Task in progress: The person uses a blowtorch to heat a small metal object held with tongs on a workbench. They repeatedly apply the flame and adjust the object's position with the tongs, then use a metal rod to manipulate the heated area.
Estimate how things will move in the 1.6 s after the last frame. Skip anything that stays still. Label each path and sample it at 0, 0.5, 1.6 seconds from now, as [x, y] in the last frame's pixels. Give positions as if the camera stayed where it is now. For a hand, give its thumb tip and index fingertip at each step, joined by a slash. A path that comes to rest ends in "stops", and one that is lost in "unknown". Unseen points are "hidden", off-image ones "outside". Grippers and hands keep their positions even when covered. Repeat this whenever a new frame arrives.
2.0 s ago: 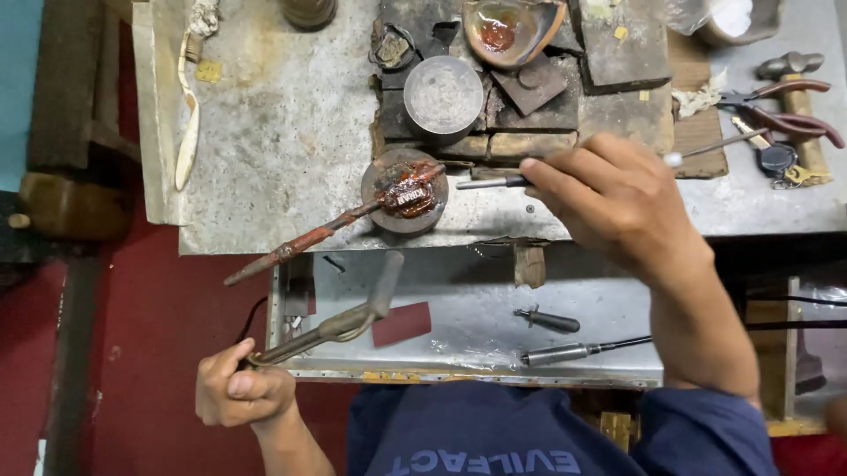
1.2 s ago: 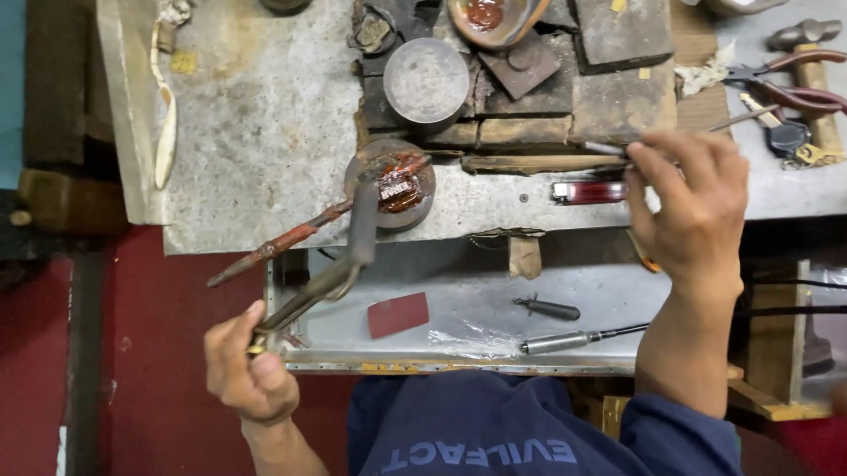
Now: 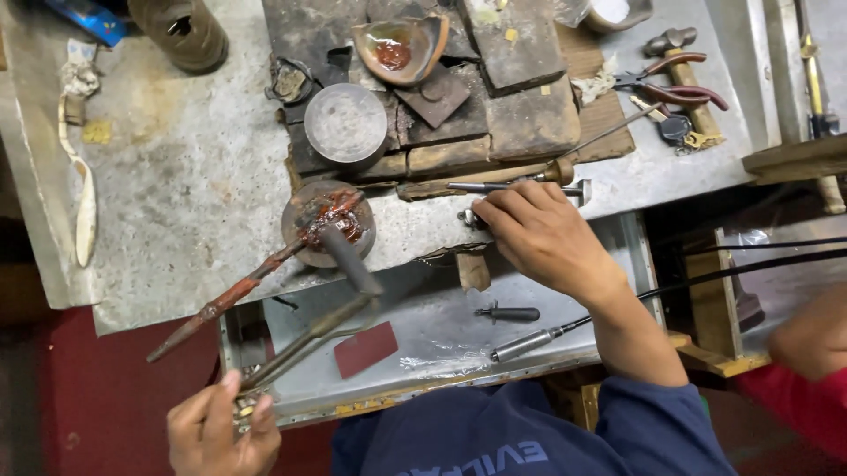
brass blowtorch: [331, 321] [432, 344] [274, 376]
red lighter: [472, 218] [503, 248] [480, 219]
left hand: [267, 397]/[234, 377] [341, 392]/[326, 373] outside/[148, 426]
right hand: [500, 225]/[477, 206] [515, 242]/[478, 262] [480, 213]/[480, 199]

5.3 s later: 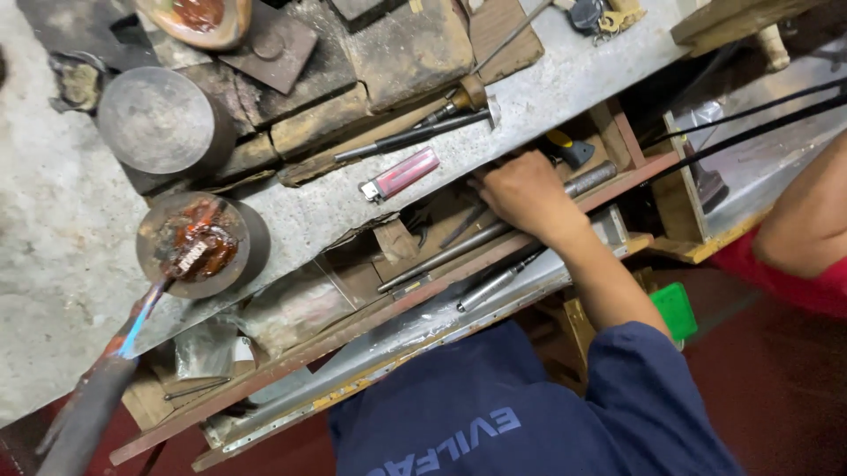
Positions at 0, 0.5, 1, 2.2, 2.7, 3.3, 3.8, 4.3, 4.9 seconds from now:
brass blowtorch: hidden hidden [157, 429] [233, 404] [227, 408] [202, 415] [229, 397] [234, 398] [191, 430]
small hammer with black metal rod handle: [417, 136] [417, 136] [417, 136] [417, 136] [417, 136] [417, 136] [417, 136] [424, 114] [364, 175]
long steel tweezers: hidden [491, 227] [444, 345] [435, 276] [497, 262] [490, 181] [445, 128] [456, 105] [392, 156]
wooden tool drawer: [404, 307] [404, 307] [420, 295] [377, 243] stops
right hand: [484, 193]/[499, 194] [499, 236]/[478, 221] [436, 328]/[433, 312] [426, 310]/[417, 278] [515, 267]/[485, 240] [481, 210]/[470, 171] [422, 131]/[414, 132] [451, 126]/[412, 112] [373, 158]/[351, 177]

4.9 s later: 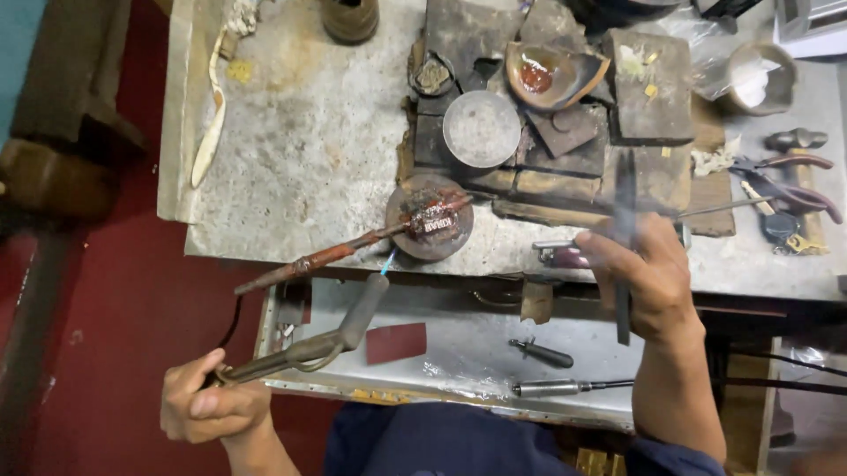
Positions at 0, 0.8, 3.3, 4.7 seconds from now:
brass blowtorch: [311, 349] [305, 347] [262, 346] [278, 346]
small hammer with black metal rod handle: [582, 243] [494, 215] [495, 212] [502, 209]
long steel tweezers: [625, 245] [509, 219] [504, 230] [512, 214]
left hand: [189, 405]/[211, 360] [185, 400]/[206, 358] [171, 409]/[197, 361] [162, 412]/[189, 364]
right hand: [599, 236]/[584, 241] [504, 224]/[469, 215] [495, 220]/[468, 213] [515, 216]/[475, 209]

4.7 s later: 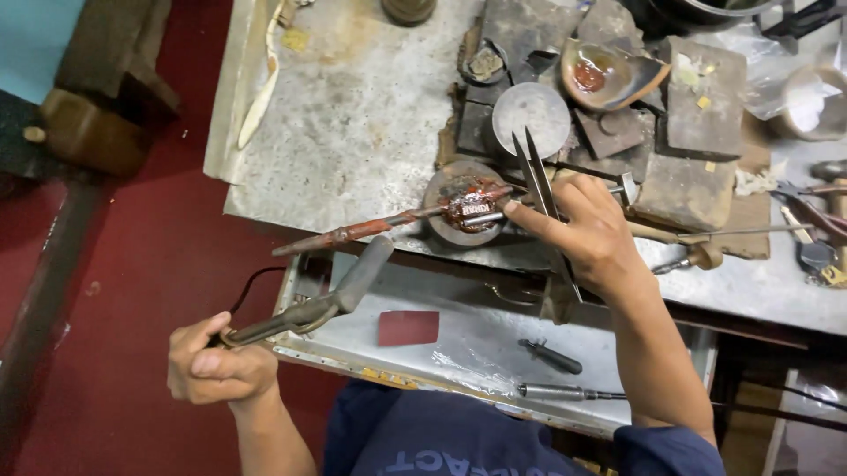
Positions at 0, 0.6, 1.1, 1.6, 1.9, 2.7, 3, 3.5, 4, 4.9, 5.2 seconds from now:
brass blowtorch: [302, 315] [301, 315] [295, 319] [299, 316] [417, 260] [487, 334] [503, 326] [247, 246] [276, 298] [314, 320] [355, 326]
small hammer with black metal rod handle: [536, 206] [546, 204] [581, 240] [553, 205] stops
red lighter: hidden hidden hidden [569, 265] [621, 248] [612, 194] [582, 247] [506, 229] [515, 265] [532, 330] [532, 330]
long steel tweezers: [547, 212] [549, 208] [595, 246] [614, 294] [638, 287] [647, 234] [655, 278] [535, 219] [594, 261] [729, 287] [623, 277]
left hand: [191, 362]/[217, 321] [194, 362]/[218, 324] [194, 362]/[218, 324] [216, 359]/[236, 323] [301, 354]/[293, 299] [398, 360]/[383, 344] [411, 346]/[406, 325] [233, 345]/[199, 313] [163, 363]/[200, 323] [208, 357]/[231, 326] [233, 351]/[253, 316]
right hand: [550, 214]/[510, 203] [552, 212]/[514, 208] [577, 247]/[562, 238] [608, 287]/[589, 268] [617, 276]/[616, 243] [620, 216]/[606, 193] [606, 251]/[581, 242] [465, 253]/[521, 215] [549, 252]/[580, 223] [709, 282]/[727, 267] [575, 274]/[594, 259]

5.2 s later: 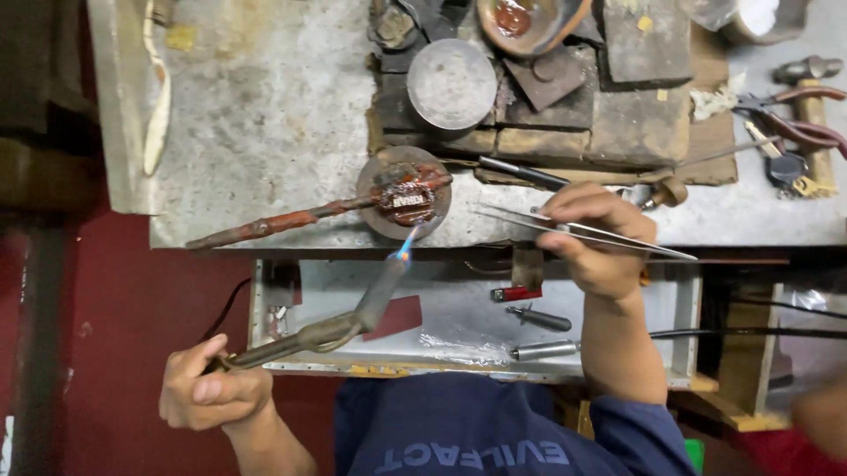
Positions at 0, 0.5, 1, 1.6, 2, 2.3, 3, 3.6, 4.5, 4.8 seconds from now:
brass blowtorch: [324, 332] [311, 325] [331, 321] [312, 319] [306, 288] [291, 234] [291, 230] [294, 233] [270, 251] [318, 289]
long steel tweezers: [589, 233] [548, 201] [545, 198] [542, 203] [540, 208] [537, 214] [538, 213] [539, 216] [544, 191] [538, 180]
left hand: [190, 388]/[213, 343] [178, 394]/[201, 347] [202, 380]/[221, 339] [187, 386]/[209, 344] [187, 369]/[214, 329] [175, 330]/[213, 305] [177, 327]/[210, 306] [177, 326]/[210, 302] [158, 346]/[198, 312] [191, 364]/[219, 321]
right hand: [539, 237]/[557, 218] [504, 218]/[514, 194] [502, 214]/[514, 189] [497, 219]/[509, 199] [495, 225]/[507, 204] [496, 230]/[507, 213] [499, 232]/[506, 212] [498, 236]/[507, 216] [500, 203]/[507, 190] [502, 190]/[509, 180]

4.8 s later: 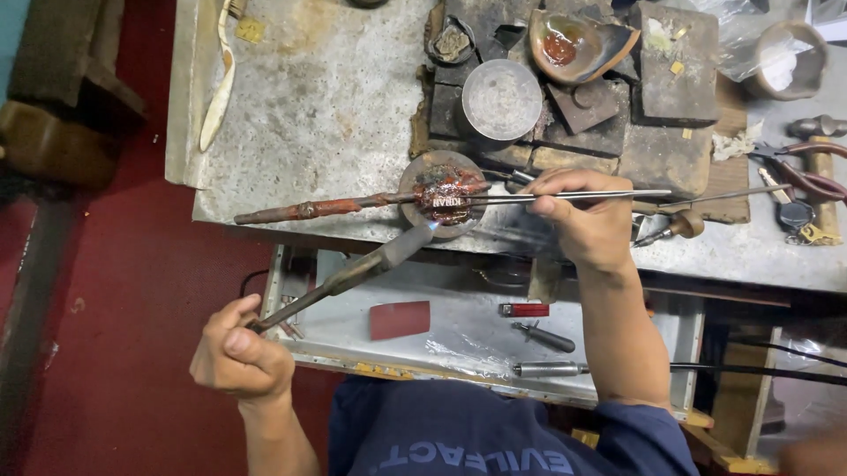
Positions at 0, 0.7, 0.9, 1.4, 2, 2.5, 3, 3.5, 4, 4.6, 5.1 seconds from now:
brass blowtorch: [347, 279] [343, 291] [361, 325] [353, 315] [339, 316] [352, 312] [353, 308] [356, 305] [358, 295] [362, 286] [364, 288]
long steel tweezers: [566, 197] [584, 208] [600, 208] [588, 212] [582, 207] [583, 208] [574, 200] [562, 190] [552, 187] stops
left hand: [226, 335]/[249, 300] [225, 346]/[242, 307] [245, 361]/[253, 317] [244, 354]/[253, 315] [229, 359]/[241, 315] [243, 352]/[253, 314] [247, 347]/[257, 310] [249, 345]/[259, 308] [255, 338]/[266, 301] [260, 334]/[268, 296] [262, 337]/[277, 296]
right hand: [532, 202]/[539, 195] [551, 220]/[561, 197] [570, 218]/[578, 194] [551, 221]/[558, 200] [534, 218]/[542, 198] [529, 219]/[537, 206] [532, 208]/[538, 199] [536, 194]/[536, 186] [539, 185]/[533, 180] stops

